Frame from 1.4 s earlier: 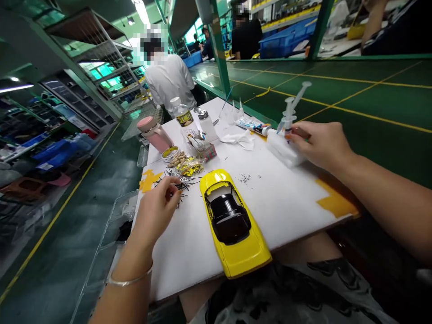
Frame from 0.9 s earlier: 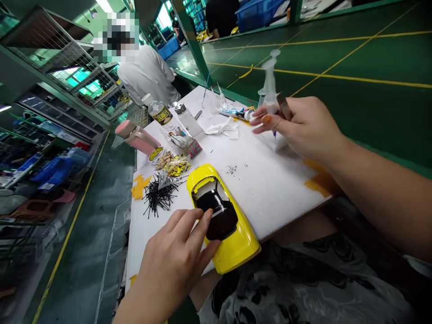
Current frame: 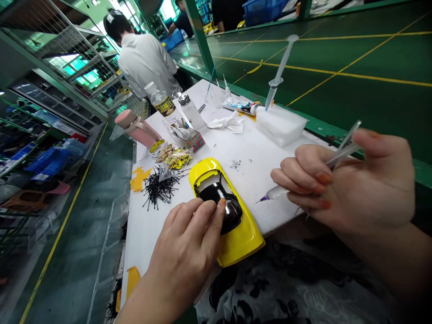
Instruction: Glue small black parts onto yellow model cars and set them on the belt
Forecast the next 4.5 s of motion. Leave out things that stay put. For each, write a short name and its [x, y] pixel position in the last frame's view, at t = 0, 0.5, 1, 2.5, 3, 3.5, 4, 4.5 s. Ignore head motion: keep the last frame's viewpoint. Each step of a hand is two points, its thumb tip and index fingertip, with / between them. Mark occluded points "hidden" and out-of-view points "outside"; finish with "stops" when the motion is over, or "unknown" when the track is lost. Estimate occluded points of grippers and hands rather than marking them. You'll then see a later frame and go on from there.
clear syringe with purple needle: [307, 177] [271, 211] [256, 228] [283, 203] [277, 205] [294, 166] [278, 174] [278, 172]
metal tweezers: [334, 164] [281, 208] [258, 224] [295, 198] [283, 189] [314, 151] [293, 165] [298, 161]
thin black plastic strip: [201, 173] [189, 154] [183, 168] stops
left hand: [213, 223]/[224, 202] [188, 173]/[189, 164] [185, 175]/[186, 176] stops
right hand: [361, 124]/[335, 181] [284, 173]/[279, 218] [253, 205]/[253, 241] [287, 175]/[298, 206] [264, 183]/[276, 220] [302, 125]/[307, 165] [285, 141]/[288, 170] [294, 134]/[307, 159]

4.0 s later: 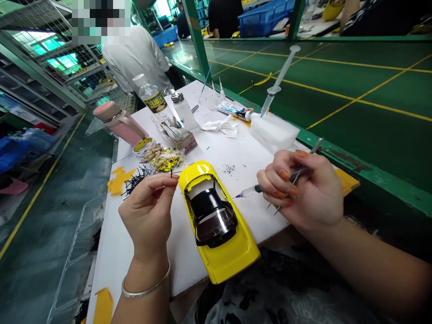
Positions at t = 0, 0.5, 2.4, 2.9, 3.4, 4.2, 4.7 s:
clear syringe with purple needle: [277, 183] [276, 180] [295, 103] stops
metal tweezers: [297, 175] [302, 171] hidden hidden hidden [264, 243] [270, 241]
thin black plastic strip: [171, 173] [171, 173] hidden [247, 261] [223, 241] stops
right hand: [291, 149]/[291, 179] [300, 143]/[309, 169] unknown

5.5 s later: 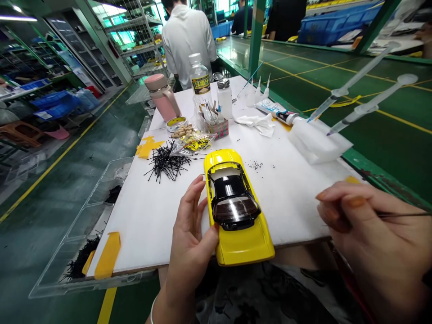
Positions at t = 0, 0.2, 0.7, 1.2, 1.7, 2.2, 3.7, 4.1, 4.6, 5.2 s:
metal tweezers: [385, 214] [366, 209] [378, 166] [299, 158] [303, 159] [315, 153] [308, 157] [310, 153] [277, 155] [271, 160]
left hand: [219, 218]/[203, 184] [209, 211]/[199, 185] [220, 213]/[207, 190] [210, 219]/[201, 198] [217, 216]/[205, 200] [213, 216]/[204, 208] [210, 219]/[208, 210] [210, 218]/[208, 209] [211, 222]/[210, 206] [213, 220]/[212, 207]
right hand: [336, 191]/[321, 196] [326, 190]/[305, 199] [364, 147]/[310, 166] [273, 164]/[271, 164] [274, 165]/[275, 166] [288, 158]/[287, 160] [284, 161]/[280, 164] [282, 160]/[282, 162] [264, 174]/[261, 173] [259, 181]/[257, 181]

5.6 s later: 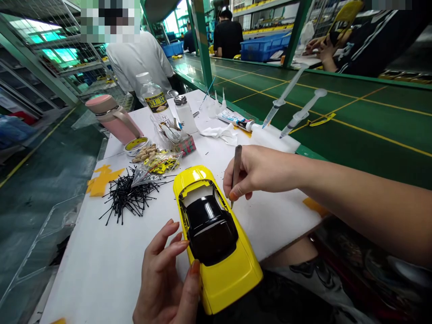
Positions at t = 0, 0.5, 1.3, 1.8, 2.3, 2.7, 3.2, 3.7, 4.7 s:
metal tweezers: [236, 175] [239, 172] [276, 193] [275, 196] [274, 197] [274, 199] [291, 241] [264, 223] [256, 239]
right hand: [231, 197]/[230, 201] [233, 194]/[232, 198] [246, 201]/[246, 202] [246, 204]/[243, 205] [245, 205]/[242, 205] [246, 206]/[244, 208] [257, 226]/[243, 233] [260, 209]/[243, 208] [257, 218]/[234, 212]

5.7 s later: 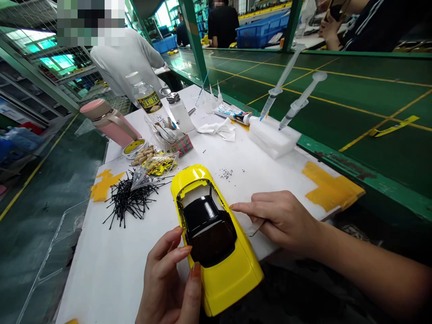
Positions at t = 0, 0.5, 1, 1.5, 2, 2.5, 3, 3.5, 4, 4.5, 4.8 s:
metal tweezers: [258, 225] [259, 227] [258, 227] [258, 227] [257, 227] [258, 227] [285, 194] [279, 193] [278, 198] stops
right hand: [255, 209]/[231, 210] [256, 210]/[231, 211] [256, 212]/[231, 211] [257, 208]/[231, 209] [257, 209]/[230, 210] [258, 210]/[230, 211] [263, 184]/[248, 196] [248, 203]/[248, 199] [247, 206]/[245, 205] stops

